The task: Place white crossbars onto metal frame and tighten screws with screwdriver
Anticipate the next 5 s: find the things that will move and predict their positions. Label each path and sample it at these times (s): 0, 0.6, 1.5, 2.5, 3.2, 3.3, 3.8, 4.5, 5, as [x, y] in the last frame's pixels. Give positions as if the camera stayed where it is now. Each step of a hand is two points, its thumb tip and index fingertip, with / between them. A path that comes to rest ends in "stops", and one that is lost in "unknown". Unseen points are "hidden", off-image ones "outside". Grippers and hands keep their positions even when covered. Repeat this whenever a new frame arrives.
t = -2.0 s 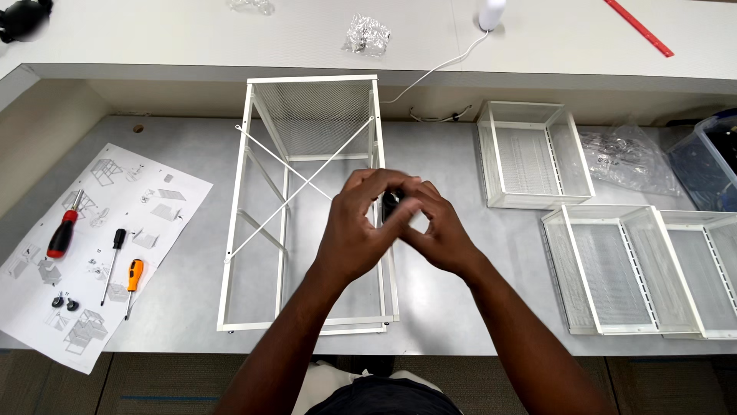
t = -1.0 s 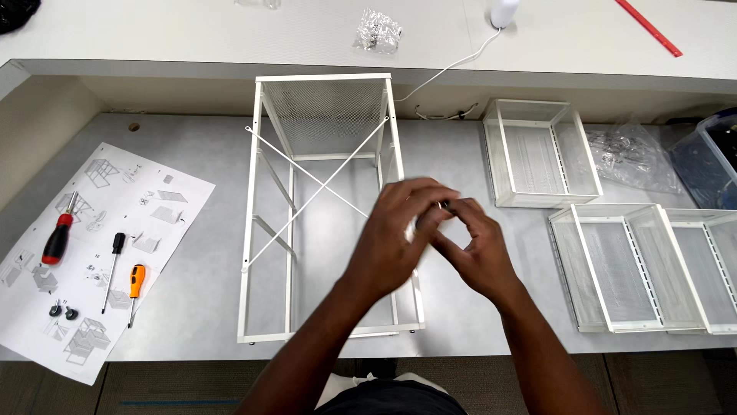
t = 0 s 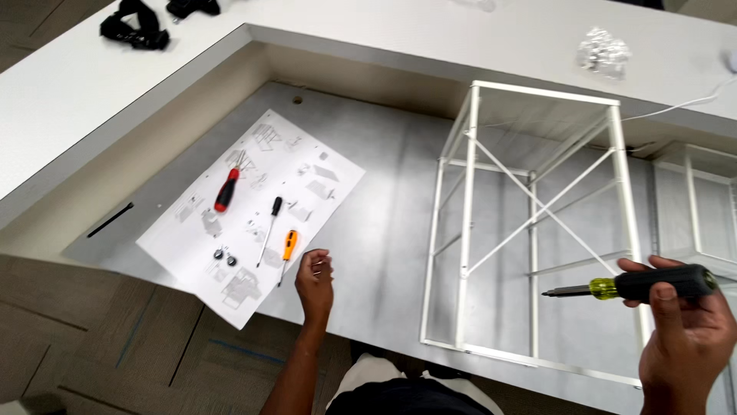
black and yellow-green screwdriver: [631, 286] [587, 297] [583, 304] [529, 273] [519, 262] [519, 259] [522, 258] [630, 260] [702, 212]
small silver screw: hidden hidden hidden [440, 274] [451, 273] [455, 271] [457, 266] [497, 217] [522, 151]
left hand: [326, 267]/[327, 254] [268, 240]/[262, 235] [268, 231]/[250, 227] [438, 274]/[441, 272] [446, 274]/[450, 270] [449, 273]/[454, 268] [450, 267]/[455, 263] [493, 218]/[495, 213] [519, 153]/[522, 147]
right hand: [659, 280]/[653, 262] [628, 301]/[623, 279] [619, 314]/[627, 297] [546, 273]/[554, 263] [522, 261]/[534, 249] [521, 257]/[534, 247] [528, 256]/[538, 244] [680, 266]/[672, 251] outside

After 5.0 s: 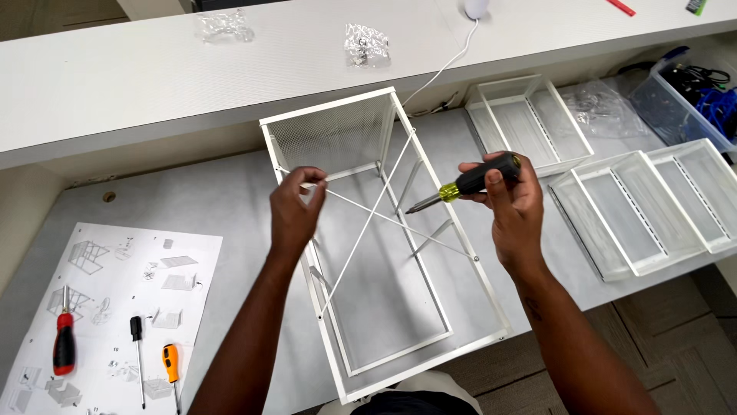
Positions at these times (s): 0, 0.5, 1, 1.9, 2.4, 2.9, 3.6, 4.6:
black and yellow-green screwdriver: [466, 184] [383, 149] [321, 129] [305, 123] [342, 134] [406, 199] [387, 214] [395, 205]
small silver screw: [325, 180] [292, 169] [282, 171] [279, 171] [277, 168] [274, 171] [283, 176] [288, 173]
left hand: [323, 183]/[323, 176] [288, 172]/[289, 168] [280, 176]/[271, 158] [277, 174]/[267, 156] [275, 172]/[268, 161] [272, 175]/[269, 171] [280, 179]/[279, 175] [287, 176]/[282, 172]
right hand: [495, 170]/[488, 159] [400, 130]/[395, 122] [331, 111]/[330, 100] [309, 107]/[310, 99] [353, 100]/[350, 107] [390, 159]/[389, 172] [380, 175]/[375, 197] [393, 157]/[384, 179]

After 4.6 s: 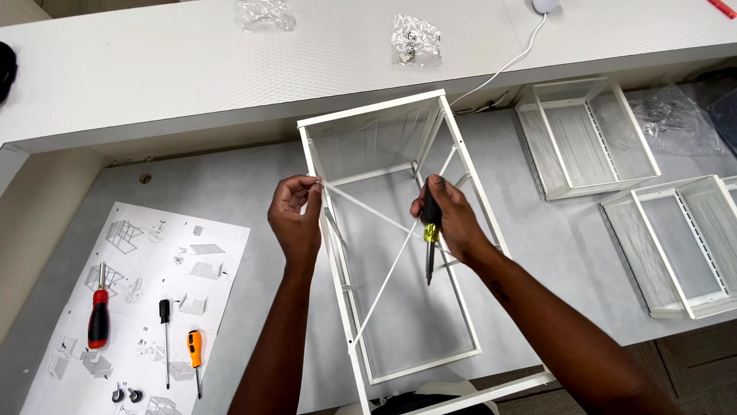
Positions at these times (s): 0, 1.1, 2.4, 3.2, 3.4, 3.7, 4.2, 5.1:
black and yellow-green screwdriver: [431, 225] [430, 226] [340, 134] [332, 129] [323, 129] [319, 130] [315, 132] [314, 133]
left hand: [318, 185]/[313, 181] [309, 183]/[303, 181] [312, 181]/[309, 166] [309, 179]/[312, 166] [313, 181]/[314, 168] stops
right hand: [434, 173]/[421, 195] [437, 177]/[423, 199] [340, 107]/[353, 102] [328, 98]/[338, 96] [308, 102]/[323, 99] [301, 107]/[316, 101] [294, 119]/[307, 108] [297, 121]/[305, 111]

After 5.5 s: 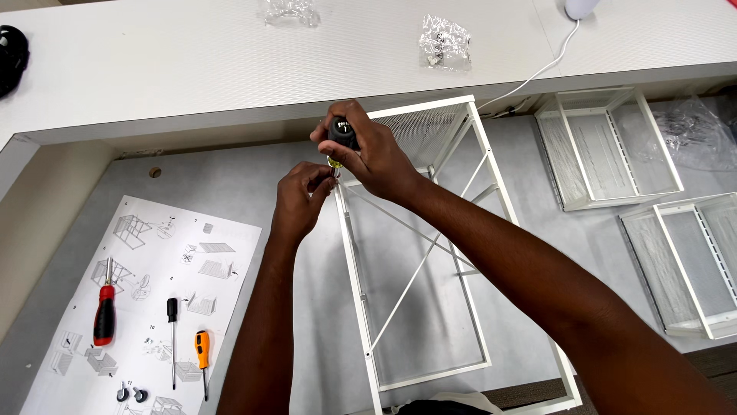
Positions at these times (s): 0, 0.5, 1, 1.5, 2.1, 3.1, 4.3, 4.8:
black and yellow-green screwdriver: [340, 141] [334, 140] [341, 137] [336, 140] [333, 141] [331, 136] [333, 149] [332, 154]
left hand: [330, 179]/[334, 172] [330, 181]/[335, 173] [334, 192]/[336, 169] [328, 183]/[338, 171] [330, 176]/[340, 169] [328, 174]/[335, 169] [348, 179]/[335, 171] [349, 179]/[347, 172]
right hand: [317, 143]/[327, 125] [313, 147]/[318, 128] [324, 128]/[328, 112] [317, 131]/[323, 115] [313, 142]/[317, 122] [320, 128]/[310, 107] [325, 140]/[325, 125] [327, 150]/[321, 134]

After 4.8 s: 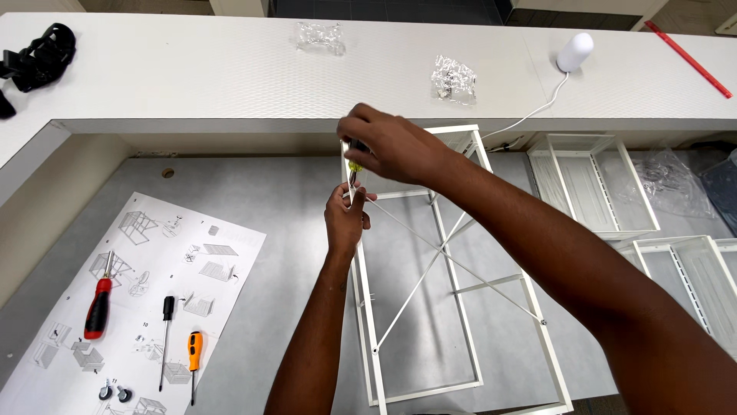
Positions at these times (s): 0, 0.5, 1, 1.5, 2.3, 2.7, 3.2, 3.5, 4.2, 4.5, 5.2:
left hand: [361, 188]/[358, 183] [362, 188]/[360, 184] [363, 189]/[361, 184] [373, 189]/[363, 186] [374, 196]/[370, 190] [374, 196]/[370, 191] [375, 197]/[372, 191] [375, 197]/[372, 192] [370, 207]/[353, 191] [366, 207]/[357, 196] [369, 205]/[361, 194]
right hand: [350, 155]/[346, 141] [359, 149]/[351, 132] [350, 132]/[357, 130] [350, 165]/[342, 152] [352, 156]/[348, 137] [356, 138]/[352, 142] [348, 148]/[335, 141] [351, 138]/[337, 129] [351, 155]/[355, 137] [349, 157]/[349, 141] [354, 162]/[355, 134]

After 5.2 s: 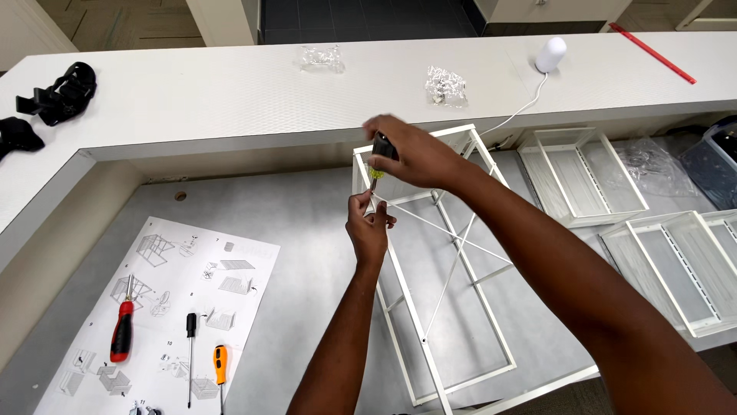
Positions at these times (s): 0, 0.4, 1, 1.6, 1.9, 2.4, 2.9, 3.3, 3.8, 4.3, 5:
black and yellow-green screwdriver: [380, 159] [405, 155] [399, 343] [400, 386] [406, 387] [420, 402] [495, 383] [522, 387] [524, 373] [513, 362] [483, 322]
small silver screw: hidden hidden hidden hidden hidden [205, 346] [366, 348] [423, 369] [436, 365] [434, 358] [431, 329]
left hand: [380, 205]/[371, 195] [347, 241]/[334, 230] [205, 395]/[200, 388] [181, 354]/[173, 349] [177, 356]/[177, 353] [207, 344]/[203, 347] [363, 341]/[370, 337] [418, 372]/[422, 361] [430, 369]/[437, 359] [430, 361]/[436, 347] [430, 332]/[433, 327]
right hand: [369, 161]/[368, 136] [402, 140]/[413, 131] [431, 346]/[434, 342] [428, 397]/[435, 393] [434, 400]/[443, 398] outside/[452, 398] [530, 400]/[533, 384] [566, 397]/[569, 379] [564, 380]/[568, 365] [537, 364]/[541, 345] [483, 319]/[486, 301]

